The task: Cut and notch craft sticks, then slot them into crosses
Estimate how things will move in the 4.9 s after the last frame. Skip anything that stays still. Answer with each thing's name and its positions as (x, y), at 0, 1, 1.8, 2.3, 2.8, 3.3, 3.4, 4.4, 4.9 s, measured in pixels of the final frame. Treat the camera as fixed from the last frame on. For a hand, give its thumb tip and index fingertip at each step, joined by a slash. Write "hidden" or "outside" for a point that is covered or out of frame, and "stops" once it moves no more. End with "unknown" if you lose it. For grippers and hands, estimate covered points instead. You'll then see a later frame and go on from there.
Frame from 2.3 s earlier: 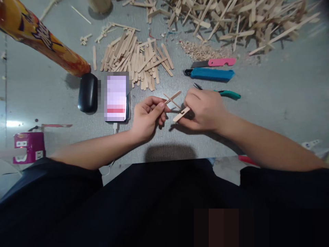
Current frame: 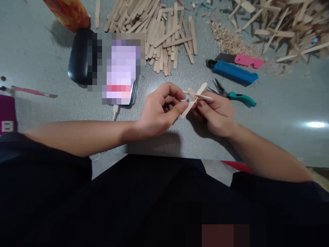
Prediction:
interlocked wooden craft stick cross: (195, 99) (192, 116) (198, 106) (195, 108) (195, 110) (192, 108) (192, 109) (190, 103) (188, 103)
left hand: (195, 103)/(183, 100) (199, 122)/(186, 117) (203, 106)/(189, 105) (198, 106)/(186, 109) (200, 107)/(184, 113) (202, 106)/(183, 110) (202, 107)/(182, 110) (195, 101)/(180, 110) (193, 100)/(181, 109)
right hand: (195, 104)/(193, 111) (190, 121)/(187, 121) (210, 114)/(206, 97) (201, 117)/(203, 96) (198, 122)/(201, 99) (191, 118)/(188, 102) (192, 118)/(190, 102) (192, 120)/(184, 101) (188, 119)/(184, 96)

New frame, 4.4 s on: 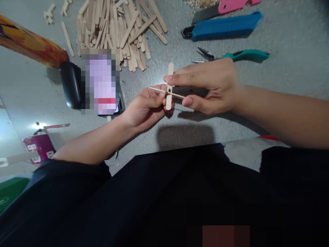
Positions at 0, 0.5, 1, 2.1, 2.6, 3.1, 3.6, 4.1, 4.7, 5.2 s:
left hand: (170, 87)/(164, 102) (170, 86)/(164, 100) (172, 83)/(161, 101) (177, 91)/(166, 100) (169, 85)/(162, 94) (172, 85)/(162, 96) (178, 96)/(166, 102) (175, 97)/(163, 102) (170, 95)/(161, 98) (172, 97)/(159, 104)
right hand: (176, 109)/(165, 91) (178, 107)/(163, 86) (178, 82)/(174, 71) (168, 91)/(172, 82) (174, 98)/(165, 73) (175, 104)/(155, 79) (177, 109)/(152, 84) (173, 105)/(156, 87) (176, 103)/(153, 93) (179, 99)/(154, 90)

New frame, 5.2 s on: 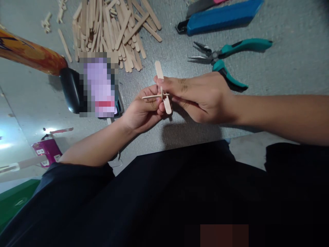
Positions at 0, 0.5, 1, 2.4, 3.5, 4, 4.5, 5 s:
interlocked wooden craft stick cross: (163, 94) (163, 94) (165, 102) (166, 103) (174, 116) (175, 116) (165, 90) (173, 102)
left hand: (169, 96)/(156, 103) (168, 98)/(157, 102) (175, 104)/(161, 107) (174, 97)/(162, 104) (187, 113)/(174, 118) (183, 112)/(170, 115) (165, 91)/(162, 97) (166, 104)/(167, 100)
right hand: (176, 97)/(149, 90) (174, 96)/(167, 95) (172, 106)/(171, 104) (172, 110)/(168, 104) (169, 122)/(179, 108) (167, 113)/(179, 108) (186, 88)/(179, 78) (182, 84)/(172, 78)

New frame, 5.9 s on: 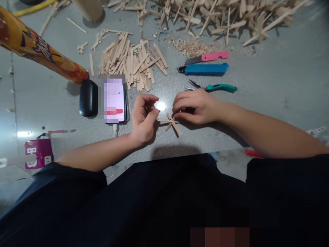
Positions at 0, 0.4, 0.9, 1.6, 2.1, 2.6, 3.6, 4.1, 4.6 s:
interlocked wooden craft stick cross: (172, 122) (171, 121) (172, 105) (239, 36) (235, 35) hidden hidden hidden hidden
blue utility knife: (205, 69) (205, 69) (205, 69) (205, 69) (205, 69) (205, 69) (197, 68) stops
left hand: (157, 109)/(157, 103) (163, 116)/(166, 113) (156, 119)/(147, 103) (163, 124)/(161, 112) (177, 133)/(181, 134) (181, 135)/(180, 135) (130, 66)/(125, 65) (142, 59)/(135, 63) (177, 130)/(175, 130)
right hand: (176, 115)/(176, 115) (175, 116)/(176, 120) (180, 99)/(180, 102) (247, 42)/(246, 33) (239, 33)/(243, 24) (188, 76)/(192, 78) (192, 72)/(194, 67) (190, 71)/(192, 66) (190, 69)/(195, 67)

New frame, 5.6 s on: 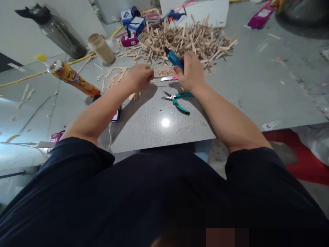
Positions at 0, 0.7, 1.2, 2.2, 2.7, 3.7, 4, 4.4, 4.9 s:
blue utility knife: (176, 61) (178, 54) (158, 65) (159, 109) (159, 100) (157, 99) (149, 97) (139, 95) (141, 97)
plain wooden craft stick: (158, 78) (154, 86) (159, 120) (157, 116) (156, 117) (157, 120) (156, 116) stops
left hand: (150, 80)/(153, 83) (144, 87)/(145, 87) (148, 118)/(149, 121) (156, 136)/(157, 116) (154, 137)/(159, 119) (154, 138)/(159, 122) (155, 138)/(161, 121) (155, 136)/(161, 119) (156, 137)/(161, 118)
right hand: (175, 66)/(173, 60) (174, 60)/(179, 60) (164, 68)/(167, 73) (159, 128)/(161, 121) (158, 113)/(156, 110) (159, 115)/(152, 107) (155, 118)/(153, 109) (158, 115)/(154, 110) (157, 116)/(152, 109)

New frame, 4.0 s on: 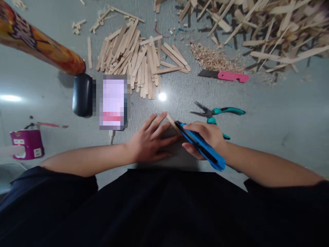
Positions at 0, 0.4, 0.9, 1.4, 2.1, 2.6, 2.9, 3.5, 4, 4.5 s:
blue utility knife: (201, 145) (202, 146) (199, 145) (197, 145) (198, 145) (197, 144) (196, 144) (192, 147) (193, 146) (196, 145)
left hand: (168, 153)/(180, 136) (168, 150)/(182, 135) (170, 152)/(182, 134) (170, 152)/(181, 134) (169, 152)/(182, 131) (169, 152)/(182, 131) (169, 152)/(182, 131) (169, 152)/(180, 131) (169, 153)/(181, 130) (169, 154)/(183, 128)
right hand: (181, 144)/(181, 130) (184, 139)/(182, 132) (183, 139)/(179, 130) (183, 140)/(179, 131) (181, 142)/(178, 131) (181, 141)/(178, 130) (180, 142)/(177, 131) (181, 139)/(176, 132) (182, 138)/(176, 132) (183, 137)/(177, 132)

